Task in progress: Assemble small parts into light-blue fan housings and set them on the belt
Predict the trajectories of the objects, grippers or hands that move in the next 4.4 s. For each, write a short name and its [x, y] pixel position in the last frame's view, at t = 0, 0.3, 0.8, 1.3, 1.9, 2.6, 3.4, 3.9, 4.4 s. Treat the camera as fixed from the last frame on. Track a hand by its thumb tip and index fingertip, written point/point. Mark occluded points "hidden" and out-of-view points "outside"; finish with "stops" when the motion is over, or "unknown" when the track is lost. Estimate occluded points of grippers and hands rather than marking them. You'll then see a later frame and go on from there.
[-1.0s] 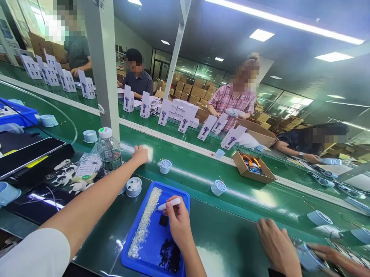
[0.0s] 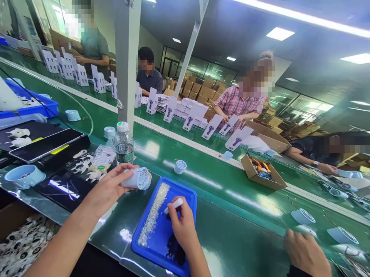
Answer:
white electric screwdriver: [174, 205] [178, 211] [189, 218] [188, 219] [191, 214] [179, 213] [189, 221] [181, 226] [178, 235]
light-blue fan housing: [138, 178] [129, 186] [132, 191] [137, 194] [137, 193] [131, 188] [132, 190] [144, 205] [147, 208]
left hand: [135, 171]/[134, 168] [127, 179]/[126, 176] [131, 183]/[133, 180] [136, 184]/[137, 183] [133, 184]/[136, 180] [122, 177]/[130, 171] [128, 182]/[132, 176] [140, 193]/[144, 193] [146, 200]/[145, 207]
right hand: [171, 204]/[171, 210] [174, 211]/[174, 214] [187, 215]/[185, 220] [185, 215]/[185, 222] [188, 213]/[187, 218] [178, 215]/[176, 211] [184, 217]/[184, 221] [179, 226]/[181, 219] [176, 240]/[180, 235]

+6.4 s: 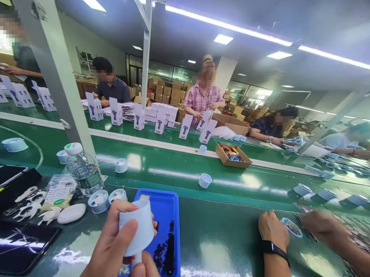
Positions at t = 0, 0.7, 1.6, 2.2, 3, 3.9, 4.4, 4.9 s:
white electric screwdriver: [137, 258] hidden [157, 229] [169, 234] [156, 227] [170, 248] [142, 258] outside
light-blue fan housing: [137, 226] [147, 186] [172, 186] stops
light-blue fan housing: [121, 165] [121, 165] [142, 162] [112, 201] [108, 216] [136, 230] [119, 229] [136, 201]
left hand: [131, 217]/[130, 215] [150, 195]/[148, 181] [143, 167]/[143, 158] [115, 201]/[111, 188] [102, 211]/[102, 203] [128, 220]/[136, 218] [116, 215]/[114, 228] unknown

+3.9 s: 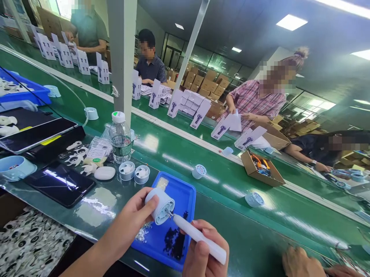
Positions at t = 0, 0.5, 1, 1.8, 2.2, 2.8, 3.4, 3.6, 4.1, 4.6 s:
white electric screwdriver: [198, 238] [165, 233] [151, 258] [174, 211] [173, 215] [186, 220] [195, 215] [196, 225] [183, 226] [150, 246]
light-blue fan housing: [160, 205] [148, 199] [162, 177] [171, 162] [174, 161] [199, 174] stops
light-blue fan housing: [132, 135] [132, 135] [132, 135] [132, 135] [132, 135] [148, 151] [166, 169] [165, 186] [161, 192] [151, 210]
left hand: [159, 195]/[163, 195] [151, 187]/[145, 198] unknown
right hand: [204, 241]/[204, 233] [164, 239]/[163, 235] [184, 254]/[174, 232] [174, 210]/[171, 212] [172, 213]/[172, 218] [182, 217]/[182, 222] [193, 214]/[195, 209] [196, 226]/[201, 223] [177, 227]/[179, 228] [156, 240]/[146, 226]

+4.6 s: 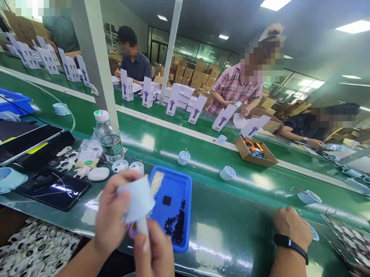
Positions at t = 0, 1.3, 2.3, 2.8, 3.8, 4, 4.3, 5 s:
white electric screwdriver: [143, 233] [164, 197] [169, 193] [169, 210] [161, 208] [176, 201] [174, 194] [187, 202]
light-blue fan housing: [136, 199] [205, 166] stops
light-blue fan housing: [136, 168] [137, 173] [131, 176] [140, 179] [134, 176] [130, 179] [134, 181] [138, 194]
left hand: [129, 185]/[135, 195] [136, 180]/[146, 167] [129, 178]/[130, 163] [138, 180]/[138, 166] [125, 170]/[128, 167] [122, 170]/[126, 167] [126, 173]/[129, 170] [134, 185]/[137, 189]
right hand: [147, 226]/[139, 216] [161, 195]/[161, 199] [166, 190]/[167, 194] [166, 208]/[166, 207] [158, 208]/[159, 211] [177, 196]/[175, 199] [172, 195]/[172, 197] [196, 199]/[189, 195]

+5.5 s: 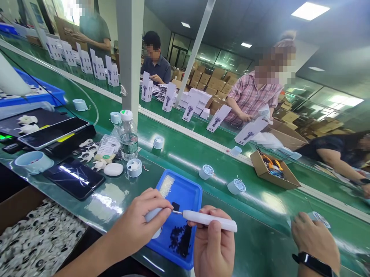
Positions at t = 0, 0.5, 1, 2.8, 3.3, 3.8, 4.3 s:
white electric screwdriver: [209, 220] [215, 221] [220, 220] hidden hidden [202, 211] [189, 201]
light-blue fan housing: [154, 219] [159, 217] [166, 209] [178, 193] [197, 181] [190, 154] [192, 162]
light-blue fan housing: [158, 143] [158, 143] [158, 143] [158, 143] [158, 143] [178, 143] [194, 143]
left hand: [170, 209]/[176, 215] [174, 206]/[175, 217] [175, 197]/[175, 204] [174, 173]/[166, 181] [195, 170]/[180, 166] [182, 159]/[187, 153] [190, 140]/[189, 146]
right hand: [215, 222]/[212, 207] [221, 224]/[218, 212] [227, 220]/[221, 215] unknown

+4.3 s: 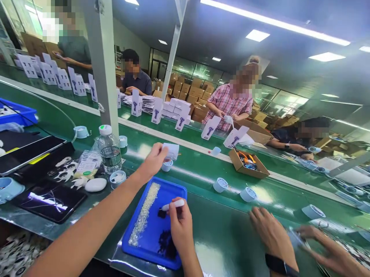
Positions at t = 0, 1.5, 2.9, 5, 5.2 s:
white electric screwdriver: [173, 205] [174, 215] [172, 218] hidden [195, 221]
light-blue fan housing: [171, 151] [125, 193] [130, 197] [176, 164] [173, 165]
light-blue fan housing: [122, 142] [122, 142] [122, 142] [122, 142] [139, 144]
left hand: [167, 149]/[168, 154] [120, 187]/[121, 183] [128, 190]/[131, 186] [178, 167]/[176, 161] [169, 155]/[167, 155]
right hand: [171, 205]/[170, 206] [171, 214]/[171, 216] [168, 218]/[168, 221] unknown

